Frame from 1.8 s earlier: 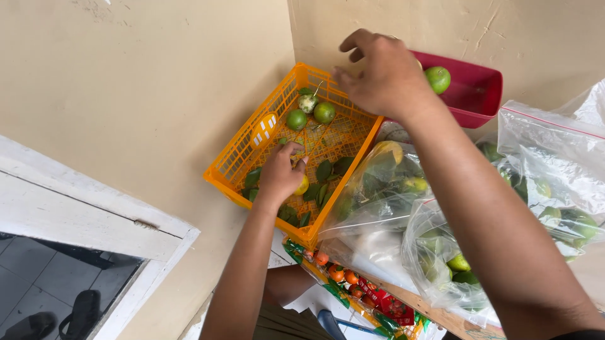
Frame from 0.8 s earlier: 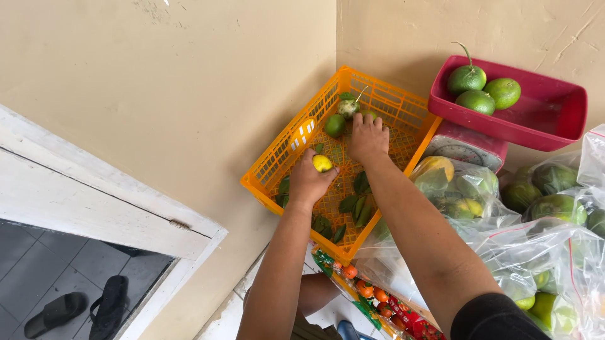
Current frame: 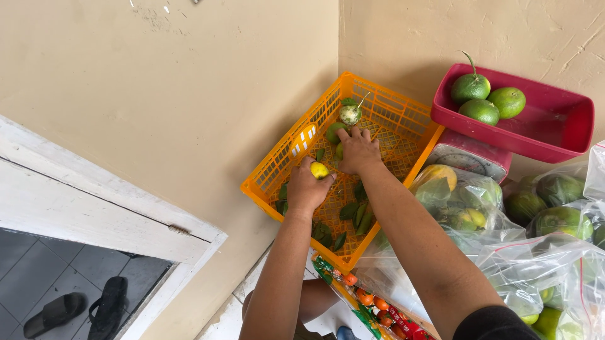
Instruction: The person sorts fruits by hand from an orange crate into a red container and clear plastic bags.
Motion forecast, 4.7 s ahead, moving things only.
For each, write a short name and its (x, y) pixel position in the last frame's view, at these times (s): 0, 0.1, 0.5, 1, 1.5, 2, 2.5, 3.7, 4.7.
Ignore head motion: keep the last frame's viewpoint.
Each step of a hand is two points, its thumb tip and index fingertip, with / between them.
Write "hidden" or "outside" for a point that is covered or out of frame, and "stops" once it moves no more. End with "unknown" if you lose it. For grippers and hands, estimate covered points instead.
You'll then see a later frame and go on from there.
small yellow citrus: (319, 171) (319, 170) (318, 172) (318, 172) (318, 172) (320, 173) (316, 180) (314, 171) (321, 156)
green citrus with pale patch and long stem: (350, 114) (350, 114) (350, 114) (353, 110) (349, 114) hidden hidden (347, 189) (348, 146)
green citrus with short bent stem: (337, 132) (337, 132) (333, 138) (335, 161) stops
round yellowish-green citrus: (342, 150) (340, 153) (347, 181) (356, 220) stops
left hand: (332, 176)/(315, 166) (332, 176)/(316, 166) (330, 178)/(314, 166) (331, 177)/(314, 166) (331, 177)/(314, 166) (331, 179)/(316, 166) (324, 189)/(314, 174) (328, 176)/(306, 163) (331, 156)/(314, 136)
right hand: (340, 163)/(339, 136) (334, 164)/(337, 139) (331, 157)/(335, 135) (334, 134)/(336, 118) (339, 132)/(339, 118) (333, 143)/(346, 130) (323, 162)/(342, 160) (341, 203)/(347, 175) (348, 147)/(350, 128)

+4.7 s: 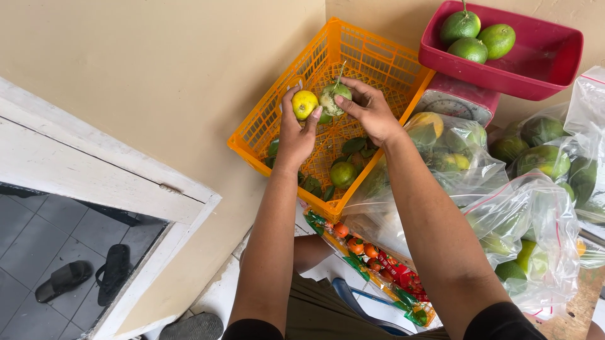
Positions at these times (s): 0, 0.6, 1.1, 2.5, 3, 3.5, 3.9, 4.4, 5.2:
small yellow citrus: (304, 104) (303, 103) (306, 106) (324, 127) (323, 125) (323, 125) (323, 128) (323, 124) (311, 121)
green citrus with pale patch and long stem: (335, 98) (333, 100) (343, 99) (510, 39) (501, 54) (483, 54) (484, 55) (487, 58) (495, 60)
left hand: (316, 105)/(299, 85) (314, 106)/(296, 88) (317, 108)/(301, 87) (336, 139)/(327, 117) (336, 137)/(326, 114) (337, 138)/(326, 114) (337, 140)/(328, 117) (338, 129)/(325, 113) (320, 124)/(307, 112)
right hand: (333, 96)/(335, 77) (326, 114)/(331, 85) (333, 113)/(343, 86) (488, 54)/(533, 23) (488, 63)/(508, 69) (471, 54)/(496, 42) (478, 57)/(501, 41) (494, 51)/(524, 35) (365, 104)/(356, 85)

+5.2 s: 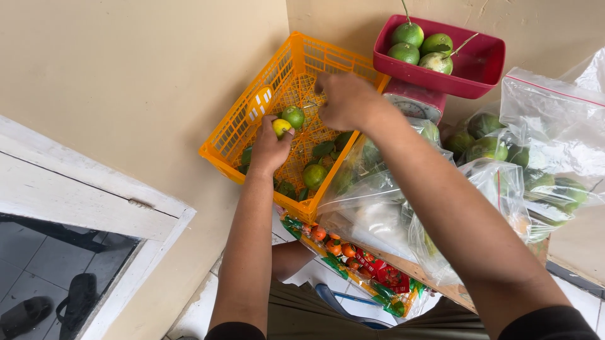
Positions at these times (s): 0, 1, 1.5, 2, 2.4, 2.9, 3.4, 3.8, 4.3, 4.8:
small yellow citrus: (281, 127) (263, 128) (261, 125) (276, 121) (276, 120) (275, 120) (278, 118) (281, 119) (282, 122) (286, 124)
green citrus with short bent stem: (292, 118) (302, 130) (304, 111) (304, 111) (299, 114) (301, 107) (302, 108) (304, 113) (304, 114) (308, 116)
left hand: (289, 129)/(276, 119) (276, 128)/(253, 127) (273, 120)/(254, 123) (269, 111)/(272, 109) (265, 110)/(274, 105) (272, 116)/(263, 111) (295, 122)/(273, 105) (294, 122)/(278, 103) (295, 125)/(281, 107) (298, 129)/(285, 110)
right hand: (328, 107)/(319, 91) (317, 140)/(302, 124) (291, 118)/(306, 106) (308, 90)/(302, 102) (304, 91)/(295, 103) (294, 92)/(295, 96) (305, 88)/(306, 96) (308, 94)/(301, 103) (311, 97)/(296, 101) (314, 96)/(303, 101)

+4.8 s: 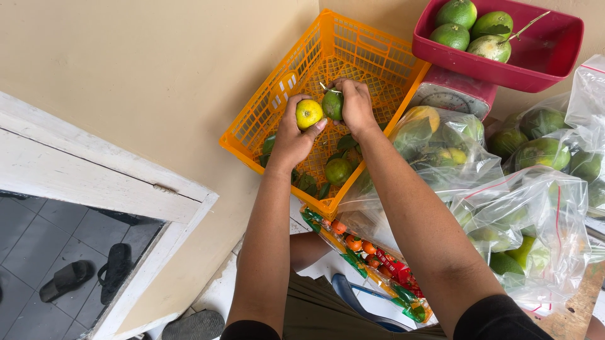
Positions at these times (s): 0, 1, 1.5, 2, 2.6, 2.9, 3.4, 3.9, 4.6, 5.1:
small yellow citrus: (309, 114) (303, 113) (308, 107) (321, 140) (317, 146) stops
green citrus with short bent stem: (334, 105) (338, 103) (338, 104) (343, 98) (338, 90) (339, 89) (448, 105) (580, 33) (532, 37) (536, 40)
left hand: (322, 120)/(309, 99) (325, 115)/(306, 101) (323, 111)/(306, 91) (333, 156)/(321, 128) (325, 157)/(312, 138) (324, 154)/(311, 137) (325, 161)/(314, 139) (325, 163)/(317, 140) (327, 165)/(316, 142) (329, 159)/(318, 140)
right hand: (341, 84)/(328, 89) (354, 68)/(327, 91) (351, 70)/(329, 91) (354, 72)/(344, 84) (320, 95)/(340, 79) (314, 93)/(342, 76) (414, 129)/(445, 74) (548, 50)/(582, 15) (521, 53)/(544, 22) (533, 54)/outside

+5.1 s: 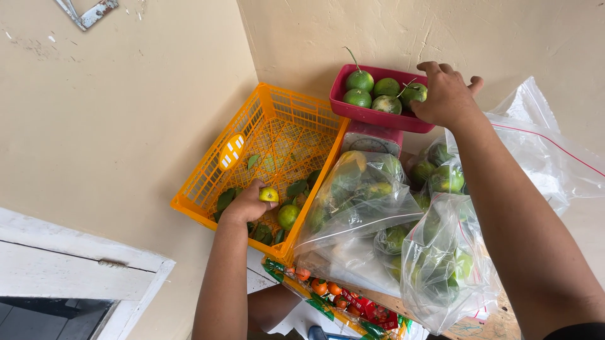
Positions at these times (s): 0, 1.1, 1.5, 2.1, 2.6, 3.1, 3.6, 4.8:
small yellow citrus: (268, 195) (267, 196) (266, 196) (253, 172) (248, 169) (257, 172) (257, 170) (271, 192)
round yellowish-green citrus: (289, 216) (289, 216) (287, 203) (283, 183) (279, 165) (280, 160) (282, 160) (281, 167)
left hand: (278, 205)/(267, 189) (282, 206)/(268, 187) (263, 209)/(261, 185) (250, 170)/(252, 165) (265, 165)/(251, 160) (271, 179)/(258, 162) (270, 178)/(256, 160) (283, 201)/(270, 184)
right hand: (414, 105)/(422, 68) (266, 208)/(267, 187) (283, 234)/(277, 192) (271, 171)/(278, 169) (288, 146)/(283, 157) (274, 153)/(282, 150) (277, 157)/(281, 151) (272, 165)/(279, 163)

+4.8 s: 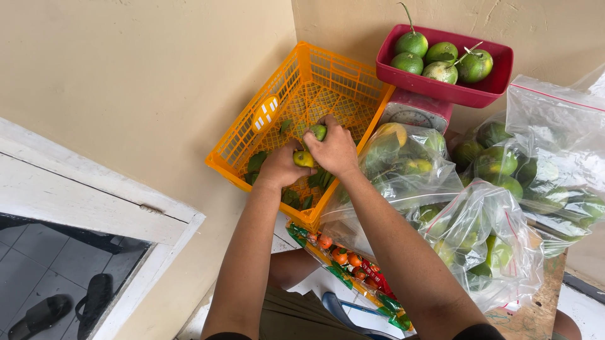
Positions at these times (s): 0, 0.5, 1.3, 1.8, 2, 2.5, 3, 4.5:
small yellow citrus: (303, 159) (297, 155) (295, 168) (291, 166) stops
round yellowish-green citrus: (318, 133) (315, 136) (323, 120) (450, 88) (483, 69) (470, 80) (468, 68) (482, 82)
left hand: (316, 169)/(303, 151) (303, 163)/(296, 147) (298, 137)/(298, 131) (389, 124)/(388, 101) (423, 121)/(432, 79) (396, 112)/(395, 75) (394, 113)/(394, 79) (387, 107)/(391, 76)
right hand: (309, 130)/(316, 129) (306, 139)/(314, 131) (315, 117)/(327, 107) (440, 93)/(464, 68) (479, 71)/(508, 52) (476, 76)/(484, 68) (451, 63)/(461, 55) (391, 68)/(423, 49)

